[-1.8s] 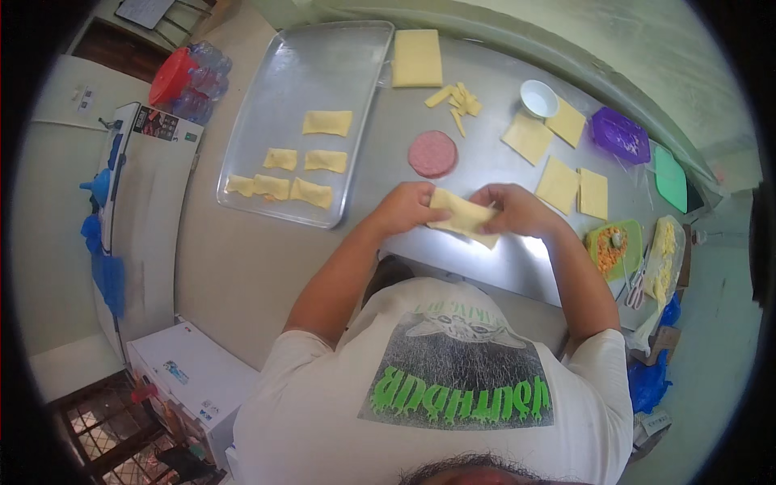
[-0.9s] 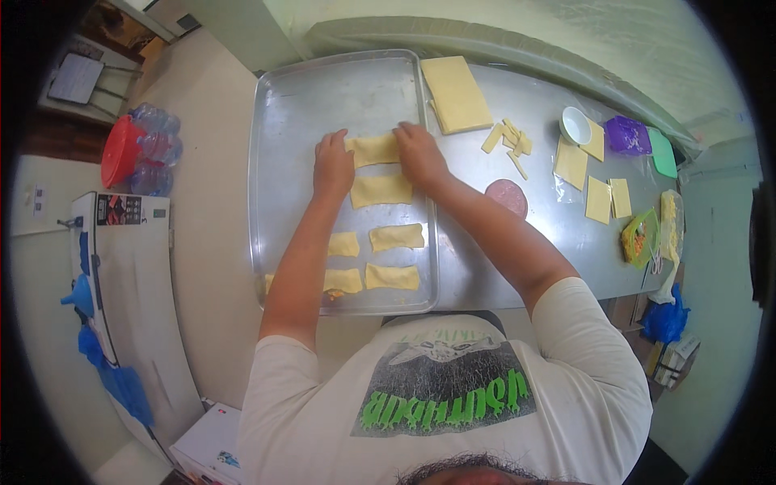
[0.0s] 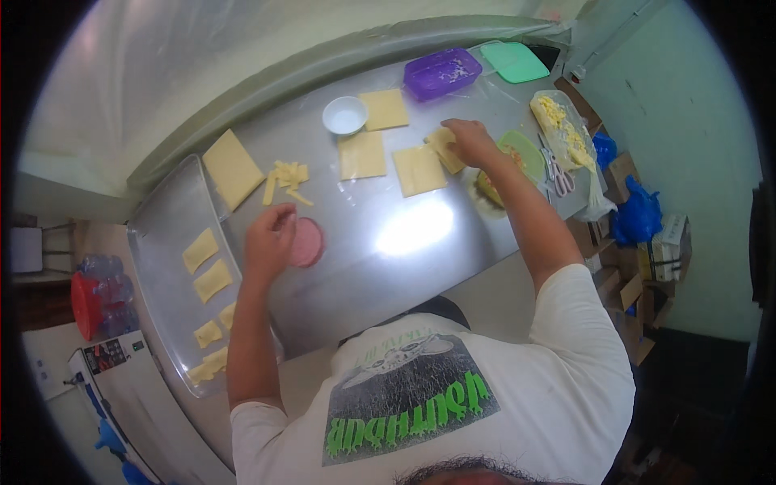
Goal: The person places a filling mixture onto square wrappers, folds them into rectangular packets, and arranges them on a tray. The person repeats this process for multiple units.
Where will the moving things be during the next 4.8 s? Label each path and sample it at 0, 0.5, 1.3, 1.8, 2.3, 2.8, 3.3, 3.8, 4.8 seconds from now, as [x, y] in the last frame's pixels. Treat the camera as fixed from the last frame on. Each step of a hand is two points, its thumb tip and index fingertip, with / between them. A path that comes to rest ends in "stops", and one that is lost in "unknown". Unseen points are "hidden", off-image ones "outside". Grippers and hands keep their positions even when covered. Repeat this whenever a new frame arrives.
square dough wrapper: [418, 171] [417, 172] [408, 192] [401, 200] [422, 216] [390, 216] [410, 174] [416, 221] [419, 229]
clear plastic film: hidden hidden [405, 187] [400, 200] [421, 213] [430, 77] [454, 113] stops
left hand: [292, 216]/[290, 207] [404, 186]/[391, 165] [392, 197]/[397, 180] [377, 207]/[380, 187] [395, 209]/[411, 191] [352, 224]/[366, 199] [336, 221]/[389, 184] [367, 225]/[399, 192] [387, 236]/[407, 217]
right hand: [450, 144]/[443, 127] [418, 167]/[411, 151] [431, 181]/[430, 162] [434, 198]/[424, 197] [418, 217]/[418, 212] [445, 77]/[443, 76] [415, 197]/[394, 177] [427, 202]/[419, 176] [410, 221]/[399, 208]

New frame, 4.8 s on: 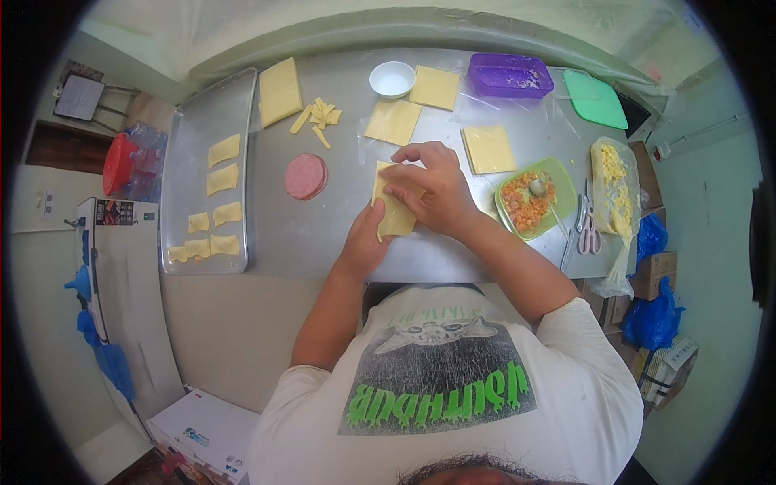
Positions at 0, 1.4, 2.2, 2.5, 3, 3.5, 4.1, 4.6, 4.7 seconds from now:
square dough wrapper: [394, 201] [374, 226] [393, 223] [392, 225] [395, 225] [400, 225] [374, 238] [394, 212] [390, 216]
clear plastic film: [394, 199] [478, 108] stops
left hand: [370, 198]/[401, 191] [362, 202]/[370, 211] [369, 194]/[380, 202] [361, 197]/[373, 206] [356, 195]/[370, 204] [356, 194]/[368, 204] [341, 150]/[364, 164] [372, 180]/[376, 182] [367, 182]/[373, 186]
right hand: [394, 192]/[386, 175] [402, 200]/[404, 203] [415, 191]/[416, 202] [422, 189]/[421, 203] [435, 186]/[429, 197] [446, 186]/[438, 194] [385, 222]/[378, 205] [413, 176]/[412, 178] [416, 176]/[415, 180]

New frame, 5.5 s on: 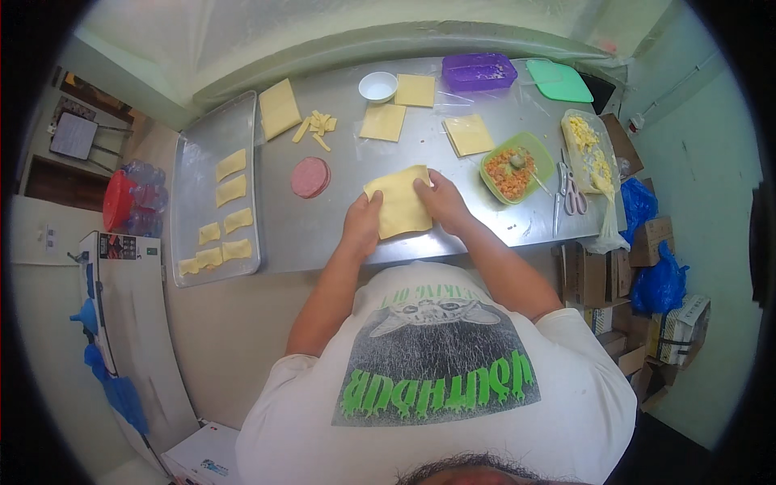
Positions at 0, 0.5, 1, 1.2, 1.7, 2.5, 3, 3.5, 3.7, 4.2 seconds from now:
green filling container: [517, 167] [517, 167] [517, 167] [517, 167] [517, 167] [506, 174] [498, 173] stops
metal spoon: [530, 172] [530, 172] [530, 172] [530, 172] [528, 171] [502, 185] [507, 188] [492, 176] [444, 186] [419, 200]
left hand: [376, 189]/[389, 189] [367, 187]/[374, 196] [380, 196]/[372, 194] [385, 202]/[371, 184] [410, 198]/[407, 189] [472, 188]/[460, 171] [456, 187]/[444, 169] [360, 199]/[359, 191] [359, 211]/[358, 201] [359, 218]/[361, 207]
right hand: [416, 181]/[412, 178] [423, 177]/[423, 177] [416, 191]/[425, 183] [413, 202]/[422, 176] [528, 180]/[546, 175] [511, 195]/[506, 191] [519, 198]/[512, 193] [513, 188]/[505, 181] [470, 195]/[461, 190] [441, 207]/[436, 203]

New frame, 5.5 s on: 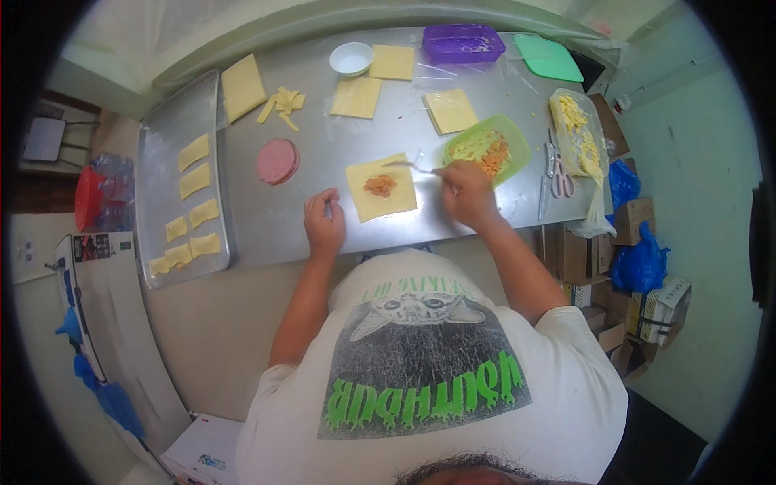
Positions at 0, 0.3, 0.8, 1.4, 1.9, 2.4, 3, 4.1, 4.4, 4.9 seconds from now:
metal spoon: [415, 166] [505, 156] [482, 170] [432, 170] [399, 182] [398, 193] [401, 181] [397, 190] [398, 187] [410, 187]
right hand: [450, 180]/[442, 174] [520, 162]/[516, 158] [495, 172]/[494, 173] [459, 176]/[452, 171] [425, 196]/[415, 188] [428, 205]/[418, 197] [431, 196]/[421, 189] [426, 199]/[416, 193] [428, 200]/[418, 192] [438, 204]/[430, 194]

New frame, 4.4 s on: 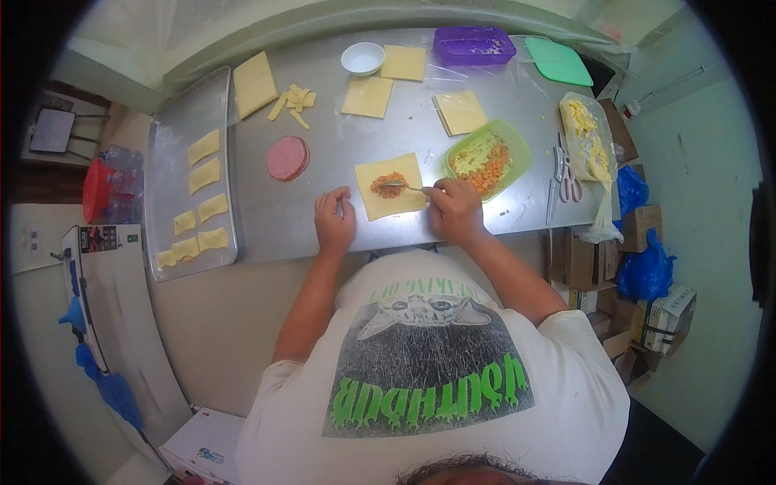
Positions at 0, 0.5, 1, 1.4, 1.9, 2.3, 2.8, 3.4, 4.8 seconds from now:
metal spoon: [407, 187] [420, 187] [407, 192] [420, 191] [424, 186] [427, 188] [411, 184] [420, 187] [512, 164]
right hand: [437, 201]/[427, 192] [447, 205]/[438, 195] [432, 206]/[423, 197] [445, 209]/[438, 199] [447, 206]/[440, 194] [449, 208]/[444, 196] [431, 201]/[423, 190] [441, 209]/[435, 196] [515, 180]/[514, 178]

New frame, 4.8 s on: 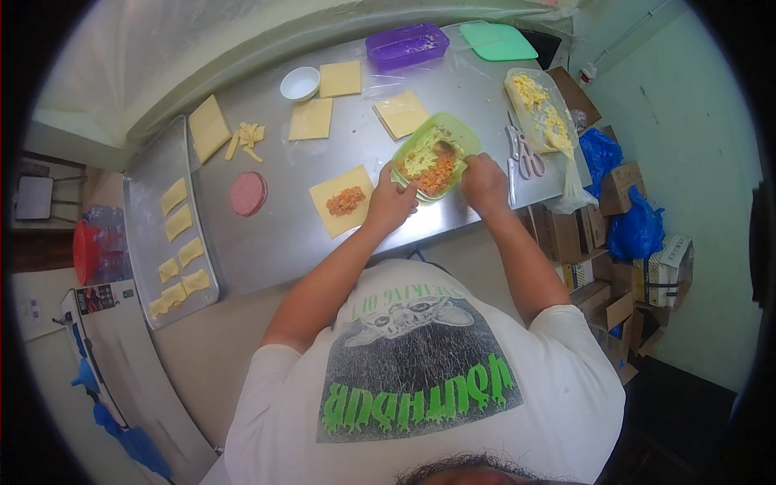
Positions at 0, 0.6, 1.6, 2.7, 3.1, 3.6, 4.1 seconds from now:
metal spoon: [456, 154] [450, 162] [363, 201] [478, 148] stops
left hand: [414, 187]/[392, 165] [406, 173]/[388, 155] [290, 225]/[285, 214] [325, 181]/[328, 176] [330, 184]/[331, 179] [332, 195]/[335, 192] [341, 225]/[345, 217]
right hand: [470, 169]/[469, 168] [466, 169]/[464, 167] [396, 209]/[387, 203] [440, 135]/[439, 118] [360, 174]/[350, 169] [362, 186]/[356, 186] [369, 217]/[363, 213]

